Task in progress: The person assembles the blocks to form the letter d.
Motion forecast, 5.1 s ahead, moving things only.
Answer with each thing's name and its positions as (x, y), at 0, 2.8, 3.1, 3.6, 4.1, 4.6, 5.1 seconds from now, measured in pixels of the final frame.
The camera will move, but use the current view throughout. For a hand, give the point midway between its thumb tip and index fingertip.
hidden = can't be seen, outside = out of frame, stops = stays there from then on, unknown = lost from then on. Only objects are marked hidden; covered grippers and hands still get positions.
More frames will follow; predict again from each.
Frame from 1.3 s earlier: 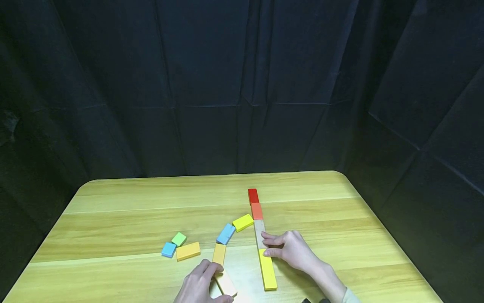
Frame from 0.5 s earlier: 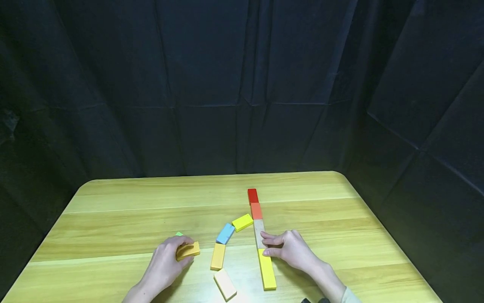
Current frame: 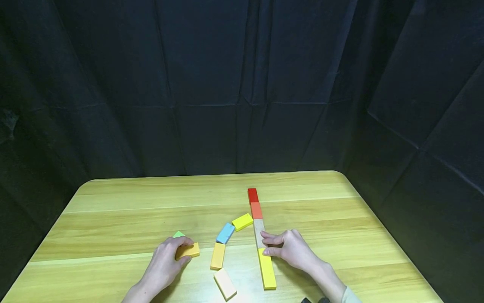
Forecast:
light orange rectangular block: (188, 251) (250, 294) stops
left hand: (208, 247) (270, 287) (268, 285) (265, 285) (242, 255) (202, 229) (198, 230)

